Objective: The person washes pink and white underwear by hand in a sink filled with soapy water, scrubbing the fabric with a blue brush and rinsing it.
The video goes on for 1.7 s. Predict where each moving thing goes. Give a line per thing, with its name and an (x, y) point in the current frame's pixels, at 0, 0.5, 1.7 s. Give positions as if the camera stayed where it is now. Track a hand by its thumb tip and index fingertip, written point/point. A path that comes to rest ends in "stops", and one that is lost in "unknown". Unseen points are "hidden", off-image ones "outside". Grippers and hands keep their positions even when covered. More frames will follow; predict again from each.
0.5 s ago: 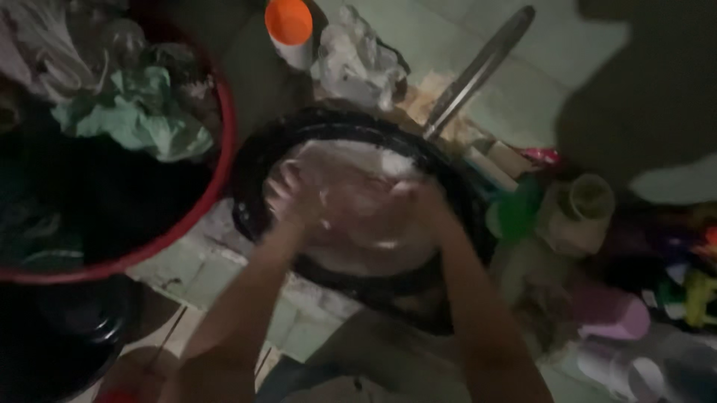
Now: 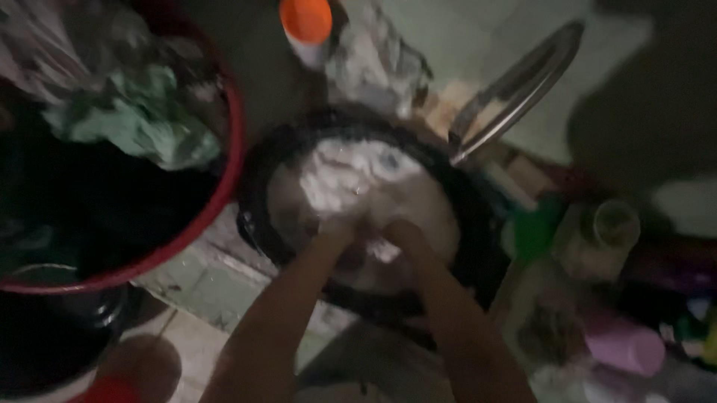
pink underwear: (353, 196) (387, 187) (302, 185)
left hand: (378, 212)/(383, 208) (348, 181)/(337, 165) (308, 183)/(300, 155)
right hand: (355, 215)/(353, 204) (453, 200)/(440, 180) (259, 180)/(256, 144)

